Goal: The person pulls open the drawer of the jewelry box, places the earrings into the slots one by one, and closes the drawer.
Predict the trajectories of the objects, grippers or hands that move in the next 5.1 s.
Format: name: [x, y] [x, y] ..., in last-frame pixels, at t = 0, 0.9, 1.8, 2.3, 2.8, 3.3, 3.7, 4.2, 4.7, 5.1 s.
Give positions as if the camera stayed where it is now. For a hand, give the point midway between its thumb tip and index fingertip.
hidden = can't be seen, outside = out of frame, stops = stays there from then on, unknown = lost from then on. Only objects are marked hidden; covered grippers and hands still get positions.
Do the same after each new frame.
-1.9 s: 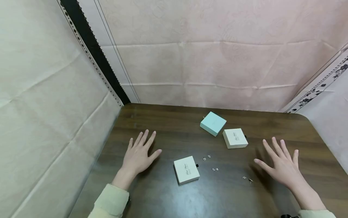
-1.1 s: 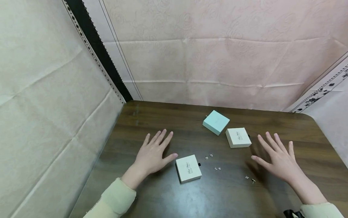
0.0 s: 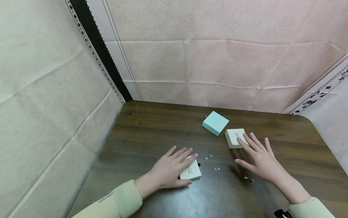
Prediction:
white jewelry box with sliding drawer: [190, 169] [190, 169] [187, 163] [182, 155] [178, 149] [176, 145] [175, 142] [175, 141] stops
left hand: [193, 168] [193, 174] [189, 170] [184, 161] [179, 155] unknown
right hand: [235, 149] [230, 158] [220, 160] [216, 160] [211, 158] [206, 155] [205, 154] [203, 153] [203, 152] [198, 145]

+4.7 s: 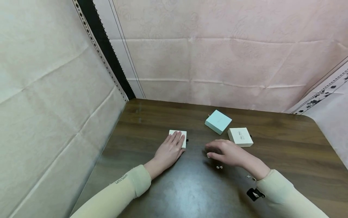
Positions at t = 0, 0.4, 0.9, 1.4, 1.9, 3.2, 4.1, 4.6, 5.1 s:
right hand: [206, 150] [201, 144] [192, 136] [186, 134] [185, 135] [184, 136] [185, 136] stops

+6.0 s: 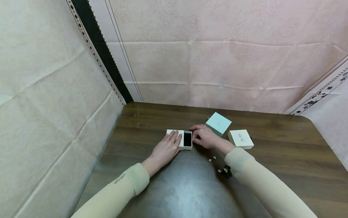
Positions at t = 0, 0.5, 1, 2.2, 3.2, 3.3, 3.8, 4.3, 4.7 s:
right hand: [193, 141] [195, 140] [197, 140] [206, 146] [210, 157] [210, 157] [209, 158] stops

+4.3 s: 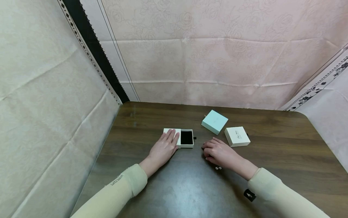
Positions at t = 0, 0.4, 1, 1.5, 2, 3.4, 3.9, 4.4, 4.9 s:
small silver stud earring: [207, 158] [205, 158] [205, 154] [203, 150] [199, 143] [188, 137] stops
right hand: [206, 157] [205, 157] [206, 154] [204, 149] [199, 143] [189, 136] [187, 135] stops

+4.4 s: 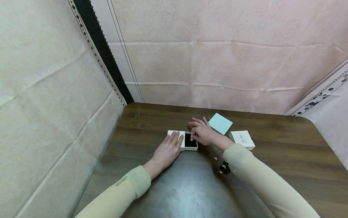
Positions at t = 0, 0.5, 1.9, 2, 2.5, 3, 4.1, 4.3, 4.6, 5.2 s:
right hand: [191, 138] [190, 137] [201, 141] [203, 142] [213, 150] [215, 156] stops

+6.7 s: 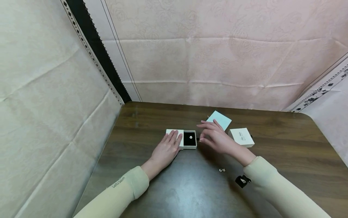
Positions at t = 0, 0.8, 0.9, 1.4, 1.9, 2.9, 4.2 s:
small silver stud earring: [200, 140] [192, 141] stops
right hand: [200, 141] [192, 140] stops

